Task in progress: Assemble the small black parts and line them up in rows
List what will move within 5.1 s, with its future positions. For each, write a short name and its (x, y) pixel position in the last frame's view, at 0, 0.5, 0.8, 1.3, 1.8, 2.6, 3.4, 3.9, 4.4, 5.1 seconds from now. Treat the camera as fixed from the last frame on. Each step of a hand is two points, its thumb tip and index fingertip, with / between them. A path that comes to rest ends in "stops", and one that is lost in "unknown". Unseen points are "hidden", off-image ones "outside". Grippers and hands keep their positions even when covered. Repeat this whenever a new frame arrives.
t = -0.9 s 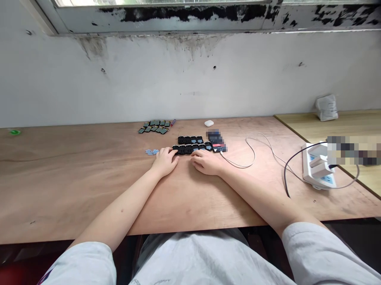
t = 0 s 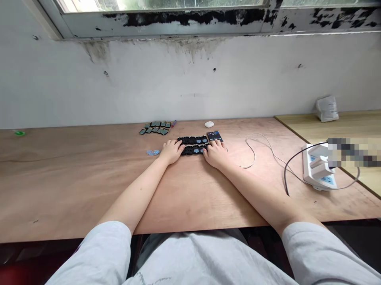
small black plastic part: (208, 146) (208, 147) (191, 161) (181, 156) (170, 149) (161, 145) (178, 149) stops
left hand: (183, 146)/(182, 142) (185, 155)/(185, 150) (189, 170)/(189, 165) (180, 161)/(181, 156) (170, 152)/(168, 148) (159, 147)/(160, 147) (179, 158)/(182, 153) stops
right hand: (204, 149)/(206, 150) (201, 151)/(203, 151) (191, 165)/(191, 167) (207, 145)/(210, 137) (209, 148)/(216, 137) (198, 159)/(193, 155) (199, 154)/(202, 155) (199, 148)/(203, 144) (199, 151)/(203, 148) (199, 152)/(204, 151)

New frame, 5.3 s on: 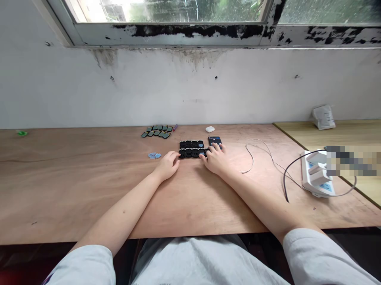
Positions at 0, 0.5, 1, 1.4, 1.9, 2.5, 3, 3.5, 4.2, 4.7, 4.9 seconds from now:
small black plastic part: (208, 150) (203, 160) (187, 175) (181, 167) (156, 151) (158, 146) (173, 145) (181, 144) stops
small black plastic part: (208, 153) (208, 153) (208, 153) (208, 153) (208, 153) (208, 153) (208, 153) (206, 152) (207, 156) (187, 167) (176, 158)
left hand: (178, 161)/(181, 157) (178, 162)/(182, 162) (182, 166)/(186, 165) (184, 169)/(187, 164) (153, 148)/(152, 147) (160, 148)/(156, 146) (178, 149)/(177, 150) (183, 148)/(182, 146) (183, 169)/(187, 166) (186, 170)/(188, 167) (175, 159)/(176, 158)
right hand: (201, 155)/(205, 156) (199, 161)/(202, 166) (191, 178)/(187, 173) (194, 173)/(186, 166) (195, 172)/(189, 169) (195, 172)/(190, 170) (195, 172)/(191, 171) (199, 160)/(199, 160) (197, 162)/(199, 165) (193, 173)/(186, 168) (195, 171)/(188, 163)

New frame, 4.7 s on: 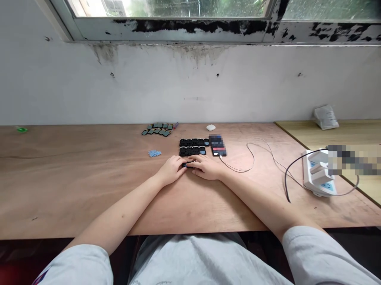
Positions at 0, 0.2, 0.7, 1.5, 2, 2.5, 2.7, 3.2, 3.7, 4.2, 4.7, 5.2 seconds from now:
small black plastic part: (207, 142) (207, 142) (207, 142) (207, 142) (207, 142) (208, 145) (208, 148) (190, 166) (183, 153) (160, 146) (174, 147) (180, 141)
small black plastic part: (202, 150) (202, 150) (202, 150) (202, 150) (202, 150) (202, 150) (202, 150) (202, 150) (202, 150) (202, 150) (202, 150) (210, 148)
small black plastic part: (188, 164) (177, 155) (158, 146) (179, 149) (183, 150) stops
left hand: (186, 168)/(189, 165) (176, 157)/(176, 156) (153, 146)/(156, 148) (180, 158)/(179, 153) (181, 161)/(181, 151) (178, 158)/(178, 151) (177, 158)/(177, 152) (181, 164)/(185, 158) (178, 158)/(180, 153) (154, 146)/(157, 146) (175, 150)/(173, 151) (181, 144)/(180, 146)
right hand: (194, 171)/(186, 166) (195, 169)/(188, 161) (195, 170)/(190, 164) (195, 169)/(190, 165) (197, 156)/(201, 146) (196, 160)/(201, 149) (196, 160)/(202, 153) (191, 176)/(189, 170) (195, 166)/(187, 159) (196, 167)/(190, 164) (196, 167)/(191, 165) (202, 154)/(204, 150)

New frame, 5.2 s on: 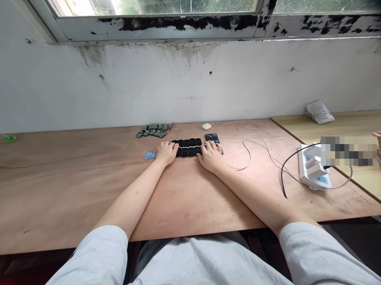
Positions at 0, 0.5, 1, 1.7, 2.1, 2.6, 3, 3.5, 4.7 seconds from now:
small black plastic part: (198, 142) (198, 142) (198, 142) (198, 142) (198, 142) (198, 142) (198, 142) (199, 143) (179, 173)
small black plastic part: (204, 149) (202, 148) (186, 169) (155, 147) (159, 145) (174, 151) (176, 151) stops
left hand: (177, 145)/(175, 147) (177, 146)/(177, 143) (187, 172)/(188, 169) (148, 147)/(152, 148) (157, 149)/(158, 148) (175, 159)/(177, 155) (177, 161)/(178, 154) (155, 149)/(155, 145) (152, 147)/(152, 145)
right hand: (198, 154)/(200, 150) (195, 155)/(200, 155) (191, 170)/(186, 169) (194, 164)/(189, 162) (194, 164)/(190, 165) (196, 157)/(195, 158) (199, 153)/(201, 155) (194, 151)/(197, 143) (189, 174)/(187, 171)

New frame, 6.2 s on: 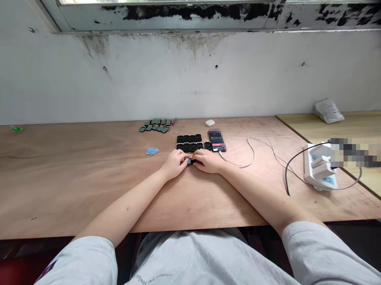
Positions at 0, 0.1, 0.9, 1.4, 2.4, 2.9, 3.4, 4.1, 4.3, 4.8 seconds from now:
small black plastic part: (191, 162) (191, 162) (192, 161) (192, 161) (185, 147) (175, 137) (179, 139) stops
small black plastic part: (208, 146) (208, 146) (208, 146) (208, 146) (208, 146) (208, 146) (206, 144) (206, 144) (203, 148) (187, 161)
left hand: (187, 159)/(191, 159) (188, 160)/(192, 158) (188, 164)/(191, 162) (188, 165)/(192, 162) (178, 153)/(183, 150) (176, 139)/(175, 140) (181, 142)/(180, 139) (157, 149)/(159, 145) (149, 150)/(150, 147) (150, 150)/(153, 148)
right hand: (196, 163)/(191, 161) (196, 163)/(191, 161) (195, 163)/(191, 160) (195, 164)/(191, 160) (197, 159)/(191, 149) (198, 157)/(195, 155) (202, 149)/(206, 148) (200, 152)/(203, 147) (195, 158)/(197, 157) (193, 165)/(187, 160)

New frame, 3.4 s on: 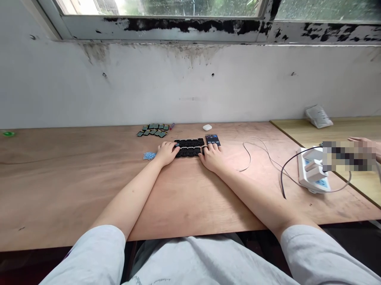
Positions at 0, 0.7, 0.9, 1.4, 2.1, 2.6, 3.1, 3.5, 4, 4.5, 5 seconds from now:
small black plastic part: (204, 149) (203, 149) (200, 153) (186, 165) (188, 165) (187, 166) (188, 166) (188, 166) (187, 165) (185, 162) (171, 153)
left hand: (178, 147)/(178, 144) (155, 154)/(157, 150) (146, 155)/(148, 152) (147, 155)/(150, 153) (185, 165)/(186, 166) (183, 171)/(187, 165) (184, 173)/(188, 168) (182, 172)/(188, 168) (181, 170)/(187, 169) (180, 167)/(186, 165) (173, 158)/(172, 157)
right hand: (200, 154)/(203, 153) (198, 156)/(200, 151) (193, 162)/(195, 162) (191, 170)/(185, 165) (191, 169)/(185, 160) (192, 169)/(185, 161) (191, 169)/(185, 161) (191, 169)/(185, 162) (191, 169)/(186, 162) (193, 167)/(185, 156) (195, 165)/(187, 158)

